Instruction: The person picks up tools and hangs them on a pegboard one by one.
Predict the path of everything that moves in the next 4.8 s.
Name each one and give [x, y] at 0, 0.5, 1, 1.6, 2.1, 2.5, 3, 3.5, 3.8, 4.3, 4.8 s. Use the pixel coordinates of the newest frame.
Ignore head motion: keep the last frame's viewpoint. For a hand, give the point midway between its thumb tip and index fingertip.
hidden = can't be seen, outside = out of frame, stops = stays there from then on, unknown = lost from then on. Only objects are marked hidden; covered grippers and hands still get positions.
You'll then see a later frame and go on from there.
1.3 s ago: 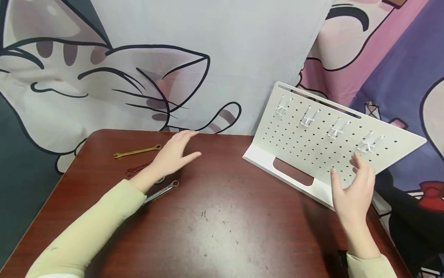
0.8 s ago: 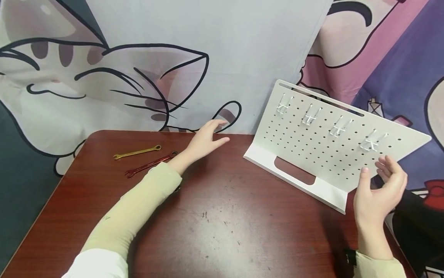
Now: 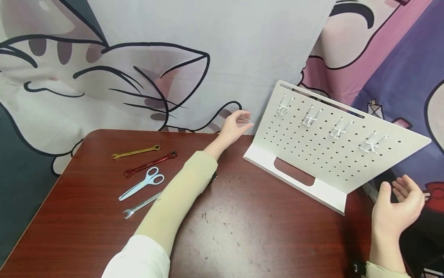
white pegboard: [317, 142] [317, 142] [317, 143] [302, 138] [283, 133] [267, 130] [245, 126] [230, 124] [227, 124] stops
left hand: [251, 118] [262, 123] [263, 123] [250, 122] [231, 122] [214, 124] [191, 124] [176, 125] [172, 126] stops
right hand: [400, 179] [384, 178] [372, 171] [359, 163] [337, 152] [320, 143] [298, 133] [283, 127] [280, 126] [281, 126] [300, 99]

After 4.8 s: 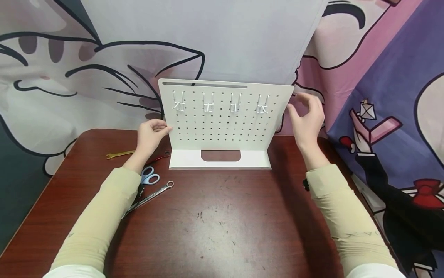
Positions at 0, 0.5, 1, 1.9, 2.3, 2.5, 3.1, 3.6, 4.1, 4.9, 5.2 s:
silver wrench: [148, 198] [148, 198] [148, 198] [148, 198] [148, 198] [148, 198] [149, 198] [149, 199] [149, 202] [155, 180] [158, 169]
left hand: [167, 126] [167, 126] [167, 126] [157, 142] [154, 171] [154, 180] [157, 192] [156, 194] [158, 197] [156, 172] [157, 159]
right hand: [294, 98] [279, 80] [272, 85] stops

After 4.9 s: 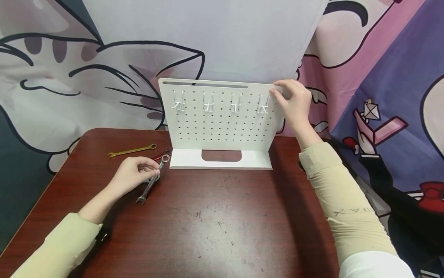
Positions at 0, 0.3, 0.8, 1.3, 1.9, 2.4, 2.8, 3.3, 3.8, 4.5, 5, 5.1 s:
silver wrench: [153, 179] [157, 169] [167, 149] [172, 139] [179, 133] [181, 130] [180, 127] [182, 125] stops
left hand: [156, 172] [158, 158] [164, 140] [169, 127] [176, 121] [178, 118] [178, 117] [178, 117] [169, 132] [150, 166] [138, 178] [137, 180]

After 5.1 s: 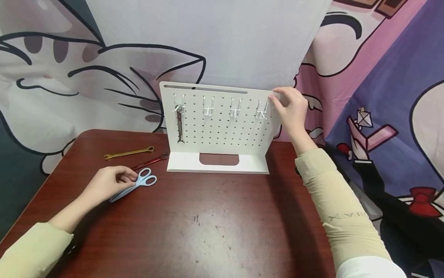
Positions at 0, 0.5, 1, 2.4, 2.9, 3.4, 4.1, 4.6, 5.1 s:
light blue scissors: [136, 185] [137, 184] [137, 184] [140, 181] [152, 170] [171, 155] [199, 139] [210, 131] [210, 126]
left hand: [134, 183] [131, 186] [133, 187] [137, 185] [150, 172] [169, 157] [196, 141] [208, 132] [208, 127]

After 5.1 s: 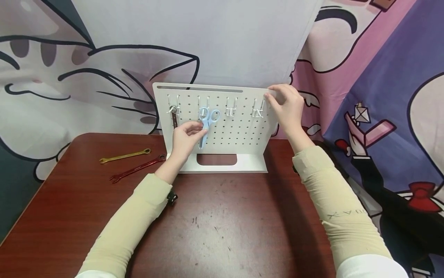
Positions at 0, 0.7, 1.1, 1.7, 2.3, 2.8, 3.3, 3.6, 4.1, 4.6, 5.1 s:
left hand: [204, 127] [199, 128] [190, 138] [166, 162] [146, 165] [138, 165] [137, 166] [139, 168] [139, 167] [139, 168] [137, 164]

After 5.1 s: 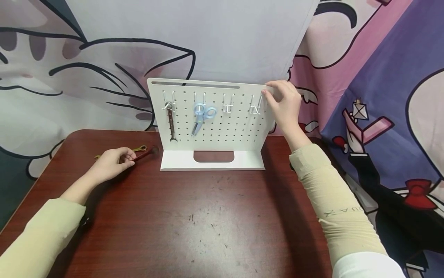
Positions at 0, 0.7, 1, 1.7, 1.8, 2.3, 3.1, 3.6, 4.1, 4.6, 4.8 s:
red wrench: [135, 160] [156, 154] [173, 149] [209, 139] [212, 138] [221, 135] [224, 128] [225, 124] stops
left hand: [132, 161] [155, 154] [172, 150] [208, 140] [211, 139] [221, 133] [223, 130] [216, 136] [192, 143] [162, 150] [152, 150]

